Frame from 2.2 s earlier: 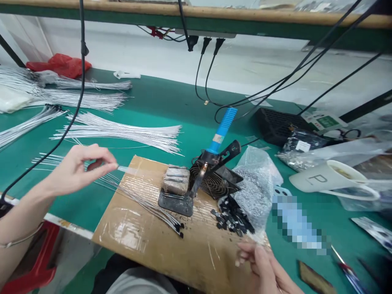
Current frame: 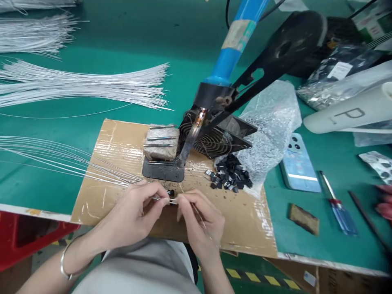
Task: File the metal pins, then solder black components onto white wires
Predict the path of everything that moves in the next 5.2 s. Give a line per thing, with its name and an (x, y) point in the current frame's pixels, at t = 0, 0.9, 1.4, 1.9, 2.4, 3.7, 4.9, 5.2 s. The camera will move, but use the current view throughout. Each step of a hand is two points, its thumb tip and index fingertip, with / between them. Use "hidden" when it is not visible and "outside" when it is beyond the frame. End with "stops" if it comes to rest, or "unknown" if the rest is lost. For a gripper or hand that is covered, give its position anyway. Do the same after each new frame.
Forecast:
right hand: (183, 197)/(175, 204) (175, 201)/(172, 207) (181, 196)/(172, 195) (174, 200)/(170, 199) (175, 200)/(172, 204) (177, 195)/(172, 198) (174, 198)/(170, 199) (175, 199)/(172, 203)

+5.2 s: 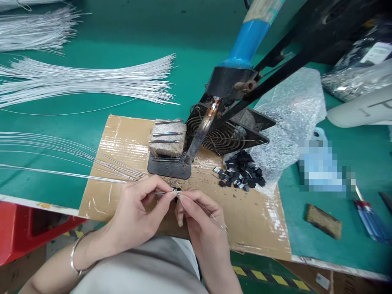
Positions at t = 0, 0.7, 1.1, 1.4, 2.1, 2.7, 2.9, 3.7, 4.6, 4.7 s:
small bunch of white wires: (83, 176) (83, 176) (82, 178) (83, 180) (81, 179) (83, 175) (84, 175) (89, 169) (90, 167) (89, 166)
thin solder wire: (211, 216) (212, 215) (210, 216) (226, 213) (247, 209) (256, 220) (249, 221) (221, 220) (229, 223) (229, 221)
small black component: hidden hidden hidden hidden hidden hidden (210, 189) (182, 190) (185, 187) (185, 185)
left hand: (170, 192)/(171, 203) (170, 190)/(171, 200) (171, 187)/(171, 198) (168, 188)/(168, 192) (164, 186)/(168, 192) (165, 183)/(166, 190) (166, 184)/(167, 191) (173, 186)/(176, 196) (175, 182)/(175, 191) (175, 181)/(174, 190)
right hand: (181, 197)/(178, 201) (183, 195)/(177, 197) (181, 192)/(175, 192) (216, 178)/(216, 174) (216, 171)/(218, 173) (216, 181)/(219, 178) (211, 184)/(211, 181) (186, 187)/(181, 186) (216, 190)/(210, 170) (220, 191)/(213, 184)

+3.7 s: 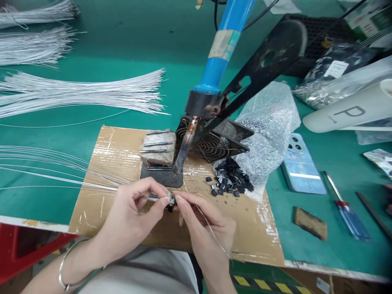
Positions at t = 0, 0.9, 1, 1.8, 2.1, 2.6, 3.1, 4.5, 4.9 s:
small bunch of white wires: (80, 183) (80, 180) (80, 179) (80, 176) (81, 173) (84, 169) stops
thin solder wire: (210, 229) (218, 232) (218, 230) (212, 226) (212, 221) stops
small black component: (173, 199) (176, 196) (175, 194) (174, 186) (174, 181) (175, 178) stops
left hand: (164, 196)/(167, 206) (166, 192)/(166, 201) (166, 191)/(166, 200) (166, 183)/(166, 190) (165, 179)/(166, 184) (167, 175)/(168, 180) stops
right hand: (177, 196)/(172, 196) (206, 198)/(199, 179) (209, 199)/(203, 192) (189, 198)/(191, 211) (188, 192)/(189, 206) (190, 188)/(192, 203) stops

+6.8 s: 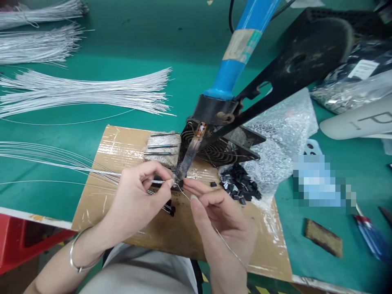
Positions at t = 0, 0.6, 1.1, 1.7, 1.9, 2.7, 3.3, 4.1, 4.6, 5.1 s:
small bunch of white wires: (83, 169) (83, 170) (83, 170) (84, 169) (84, 169) (83, 168) (82, 168) (81, 169) (74, 171) hidden
thin solder wire: (215, 229) (215, 228) (214, 229) (214, 229) (214, 229) (212, 228) (211, 227) (211, 229) (261, 234) (271, 235)
small black component: (180, 184) (180, 184) (180, 184) (180, 184) (180, 184) (180, 185) (180, 186) (179, 187) (168, 204) hidden
left hand: (169, 181)/(171, 185) (170, 181)/(172, 186) (170, 182)/(172, 187) (168, 182)/(171, 187) (169, 182)/(171, 187) (169, 183)/(171, 189) (170, 183)/(171, 188) (168, 184)/(170, 189) (155, 194)/(162, 195) (118, 109)/(128, 111)
right hand: (191, 197)/(194, 211) (193, 195)/(195, 210) (192, 194)/(193, 208) (191, 194)/(192, 209) (190, 194)/(193, 209) (191, 193)/(192, 209) (191, 193)/(191, 207) (188, 194)/(189, 209) (241, 194)/(243, 201) (253, 199)/(252, 204)

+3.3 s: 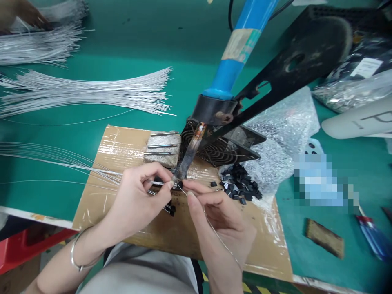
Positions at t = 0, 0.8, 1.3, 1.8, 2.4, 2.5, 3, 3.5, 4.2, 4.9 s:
small bunch of white wires: (83, 167) (82, 168) (75, 170) hidden hidden hidden hidden hidden hidden hidden
small bunch of white wires: hidden hidden hidden hidden (78, 90) (67, 96) (83, 184) (98, 201) (78, 180) (82, 180)
thin solder wire: (211, 227) (211, 229) (262, 234) (272, 235) (273, 232) (269, 235) (228, 265) (237, 278) outside (209, 270)
small black component: (179, 185) (178, 186) (168, 203) hidden hidden hidden hidden hidden hidden hidden
left hand: (169, 183)/(171, 188) (168, 183)/(170, 188) (155, 194)/(162, 194) (119, 109)/(128, 111) (93, 86)/(94, 89) (82, 89)/(83, 92) (95, 184)/(95, 191) (102, 201)/(107, 208) (118, 204)/(118, 213) (130, 213)/(134, 215)
right hand: (190, 193)/(191, 207) (188, 194)/(189, 208) (242, 194)/(244, 201) (253, 199)/(253, 204) (257, 197)/(255, 203) (265, 198)/(263, 202) (205, 245)/(201, 232) (198, 234)/(200, 245) (180, 245)/(177, 262) (182, 232)/(178, 246)

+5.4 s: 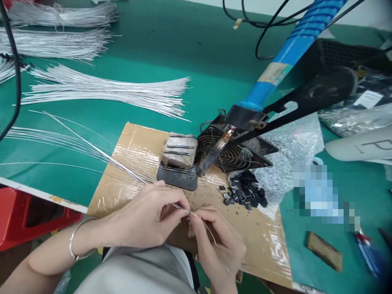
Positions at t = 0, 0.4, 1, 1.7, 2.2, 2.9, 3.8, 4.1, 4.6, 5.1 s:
thin solder wire: (213, 238) (229, 214) (222, 225) (220, 226) (219, 221) (223, 220) (222, 221) (218, 221) (219, 220) (224, 217)
left hand: (184, 210)/(186, 219) (186, 197)/(182, 206) (185, 194)/(182, 205) (184, 195)/(183, 203) (185, 194)/(183, 204) (183, 196)/(180, 208) (184, 192)/(181, 201) (182, 190)/(179, 199) (183, 193)/(181, 202) (181, 194)/(181, 204)
right hand: (192, 213)/(190, 221) (239, 203)/(200, 200) (199, 199)/(190, 196) (191, 198)/(187, 202) (193, 201)/(188, 196) (196, 200)/(191, 205) (198, 196)/(189, 194) (194, 198)/(187, 194) (191, 199)/(188, 199) (194, 197)/(191, 205)

